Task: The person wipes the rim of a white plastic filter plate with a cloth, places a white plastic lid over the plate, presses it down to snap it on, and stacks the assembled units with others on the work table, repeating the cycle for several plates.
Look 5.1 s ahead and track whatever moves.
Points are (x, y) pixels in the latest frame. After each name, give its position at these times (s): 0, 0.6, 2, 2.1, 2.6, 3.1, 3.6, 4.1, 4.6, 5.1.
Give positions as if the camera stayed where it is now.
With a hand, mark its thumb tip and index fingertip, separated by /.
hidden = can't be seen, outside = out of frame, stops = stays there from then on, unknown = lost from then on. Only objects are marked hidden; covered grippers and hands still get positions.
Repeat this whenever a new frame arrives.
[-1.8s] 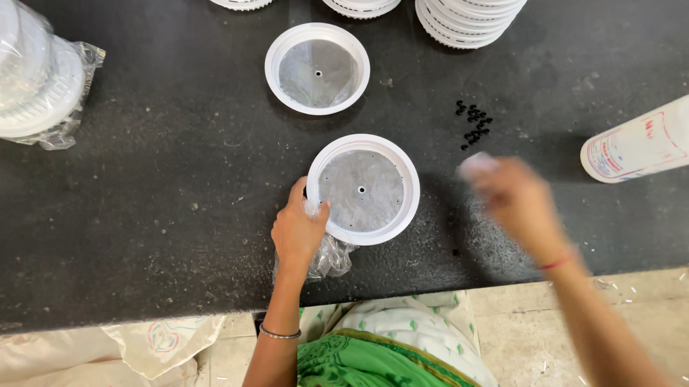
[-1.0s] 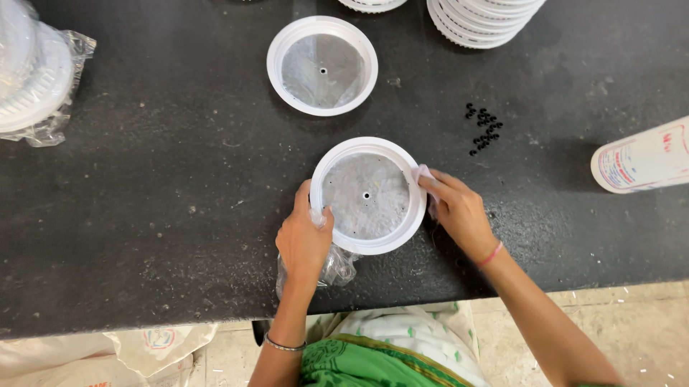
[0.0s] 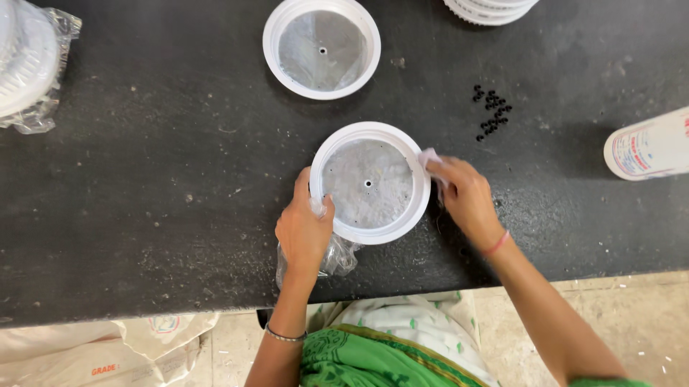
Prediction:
white round plate with grey inner disc: (368, 183) (364, 182) (361, 186) (359, 185) (356, 181) (355, 175) (356, 172) (367, 177) (373, 178) (379, 176)
lilac wiping cloth: (432, 164) (427, 167) (427, 178) (425, 173) (419, 168) (459, 220) (449, 184) (433, 188) (440, 177) (440, 185)
crumpled clear plastic wrap: (334, 255) (330, 253) (326, 258) (324, 258) (320, 249) (310, 230) (314, 216) (328, 229) (335, 231) (343, 228)
left hand: (330, 199)/(308, 166) (325, 198)/(303, 167) (321, 200)/(299, 169) (320, 202)/(298, 171) (317, 195)/(296, 164) (321, 168)/(305, 139) (383, 201)/(387, 154) (395, 209)/(400, 155) (404, 208)/(405, 154) (406, 208)/(409, 153)
right hand: (446, 179)/(429, 164) (439, 185)/(426, 170) (438, 193)/(423, 175) (434, 194)/(421, 176) (432, 181)/(417, 165) (458, 209)/(440, 196) (449, 183)/(450, 165) (436, 187)/(431, 175) (442, 178)/(441, 168) (438, 181)/(432, 171)

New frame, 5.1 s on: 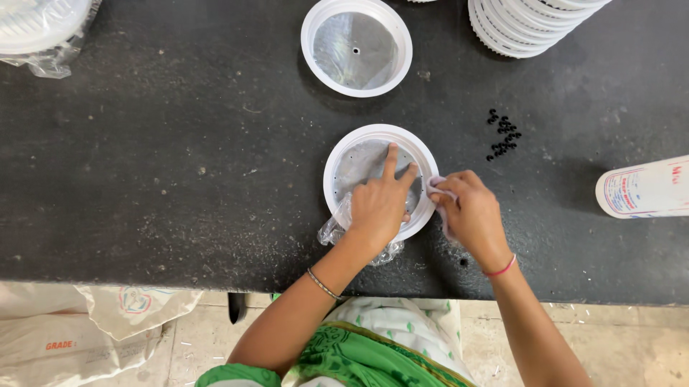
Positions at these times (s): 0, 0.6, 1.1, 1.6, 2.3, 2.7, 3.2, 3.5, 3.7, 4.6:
white round plate with grey inner disc: (381, 183) (380, 186) (379, 186) (371, 182) (370, 182) (370, 184) (368, 184) (367, 183) (365, 182) (357, 175)
lilac wiping cloth: (440, 199) (447, 185) (449, 198) (445, 219) (441, 201) (438, 196) (437, 183) (434, 179) (432, 168) (425, 222)
crumpled clear plastic wrap: (338, 228) (338, 234) (336, 232) (328, 223) (324, 228) (324, 232) (320, 230) (318, 230) (316, 228) (306, 217)
left hand: (403, 217)/(414, 165) (407, 221)/(415, 168) (404, 221)/(412, 169) (395, 214)/(406, 166) (393, 215)/(406, 167) (393, 219)/(404, 171) (392, 217)/(403, 172) (390, 219)/(404, 172) (388, 218)/(401, 172) (377, 209)/(395, 164)
right hand: (439, 195)/(435, 185) (439, 181)/(443, 176) (437, 184)/(443, 186) (428, 201)/(433, 204) (440, 210)/(423, 199) (441, 206)/(425, 195) (435, 196)/(424, 186) (433, 191)/(421, 182) (428, 168)/(419, 162) (414, 229)/(400, 216)

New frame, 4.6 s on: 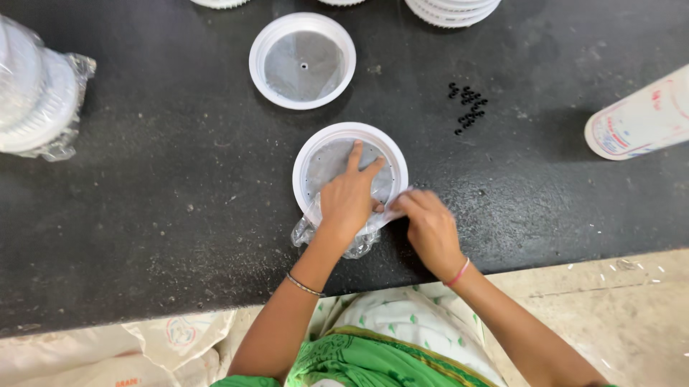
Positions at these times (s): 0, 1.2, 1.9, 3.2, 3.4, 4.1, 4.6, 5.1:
white round plate with grey inner disc: (350, 178) (345, 179) (347, 179) (333, 178) (332, 181) (341, 175) (348, 180) (350, 184)
lilac wiping cloth: (392, 211) (478, 212) (487, 190) (548, 175) stops
crumpled clear plastic wrap: (310, 229) (279, 263) (295, 263) (297, 257) (298, 261) (314, 254) (286, 238) (293, 244)
white bottle with red print: (643, 118) (643, 118) (643, 118) (663, 133) (678, 159) (627, 149) stops
left hand: (376, 207)/(383, 159) (279, 223)/(286, 200) (306, 233)/(317, 215) (301, 229)/(305, 216) (300, 232)/(305, 218) (313, 225)/(322, 213) (292, 182)/(298, 182) (306, 196)/(304, 189)
right hand: (415, 218)/(396, 209) (471, 192)/(469, 186) (501, 174)/(493, 164) (626, 131)/outside (619, 169)/outside (592, 154)/outside (459, 134)/(458, 127) (462, 144)/(463, 134)

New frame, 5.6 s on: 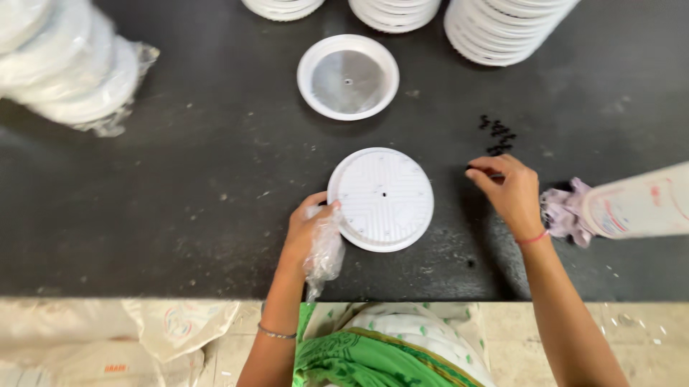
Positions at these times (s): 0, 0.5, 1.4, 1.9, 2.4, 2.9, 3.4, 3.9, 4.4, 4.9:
white round plate with grey inner disc: (381, 199) (387, 197) (388, 196) (386, 201) (391, 193) (369, 156) outside outside outside hidden
white round plate with grey inner disc: (348, 78) (348, 78) (348, 78) (348, 78) (348, 78) (348, 78) (348, 78) (348, 78) (348, 77) (383, 176)
crumpled clear plastic wrap: (323, 250) (335, 247) (337, 248) (334, 252) (340, 257) (288, 207) (282, 138) (287, 144) (275, 147) (268, 168)
small black grommet: (468, 168) (385, 194) (388, 193) (393, 198) (399, 204) hidden hidden hidden hidden hidden
left hand: (337, 205)/(335, 196) (347, 202)/(342, 192) (349, 202)/(343, 192) (344, 208)/(341, 197) (351, 215)/(338, 186) (285, 164)/(258, 135) (256, 94)/(246, 88) (259, 103)/(254, 99) (252, 106)/(243, 101) (269, 119)/(264, 107)
right hand: (469, 172)/(472, 162) (396, 198)/(392, 187) (394, 191)/(381, 135) (391, 198)/(372, 149) (435, 159)/(415, 151) (427, 152)/(417, 136) outside outside (353, 130)/(350, 99) (421, 238)/(405, 216)

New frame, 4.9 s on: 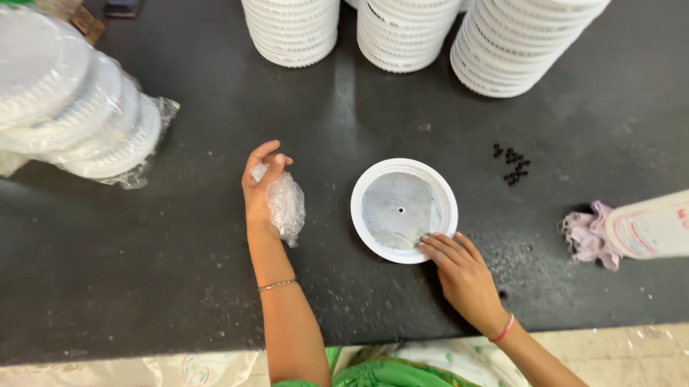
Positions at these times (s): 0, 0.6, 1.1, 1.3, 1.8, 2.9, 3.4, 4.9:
white round plate with grey inner disc: (404, 211) (409, 224) stops
lilac wiping cloth: (589, 234) (593, 230) (584, 222) (615, 241) (463, 222) (464, 209) (410, 171) (460, 240)
crumpled clear plastic wrap: (284, 205) (301, 227) (304, 224) (308, 227) (365, 245) (342, 247) (350, 250) (342, 245)
left hand: (284, 158)/(277, 146) (324, 188)/(326, 173) (327, 186)/(327, 171) (332, 187)/(332, 170) (401, 210)/(410, 190) (370, 217)/(360, 207) (372, 218)/(360, 207) (370, 215)/(367, 198)
right hand: (441, 266)/(423, 245) (594, 241)/(600, 227) (585, 215)/(588, 210) (627, 229)/(614, 219) (489, 221)/(470, 204) (464, 221)/(464, 208) (424, 179)/(411, 173) (475, 262)/(460, 254)

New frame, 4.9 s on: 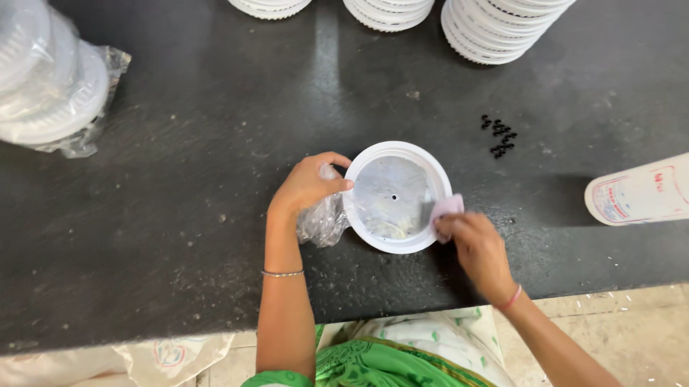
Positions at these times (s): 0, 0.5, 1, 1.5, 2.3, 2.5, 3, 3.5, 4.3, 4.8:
white round plate with grey inner disc: (396, 197) (385, 197) (379, 196) (366, 194) (371, 195) (379, 196) (386, 192) outside outside outside
lilac wiping cloth: (447, 213) (411, 146) (470, 225) (569, 203) stops
crumpled clear plastic wrap: (322, 218) (311, 216) (300, 211) (290, 204) (292, 204) (297, 203) (295, 199) (299, 172) (286, 139) (243, 97)
white bottle with red print: (642, 192) (642, 192) (642, 192) (642, 192) (639, 201) (634, 203) (623, 212) (623, 212) hidden hidden
left hand: (352, 187)/(348, 170) (339, 186)/(339, 170) (330, 181)/(331, 166) (321, 177)/(319, 166) (321, 175)/(322, 164) (325, 172)/(326, 162) (313, 169)/(320, 149) (301, 132)/(296, 118) (251, 114)/(238, 118) (251, 122)/(215, 101)
right hand: (455, 233)/(441, 226) (414, 158)/(410, 154) (478, 238)/(464, 231) (620, 196)/outside (609, 195)/outside (644, 204)/outside (379, 246)/(373, 232) (519, 39)/(515, 9) outside (357, 170)/(346, 164)

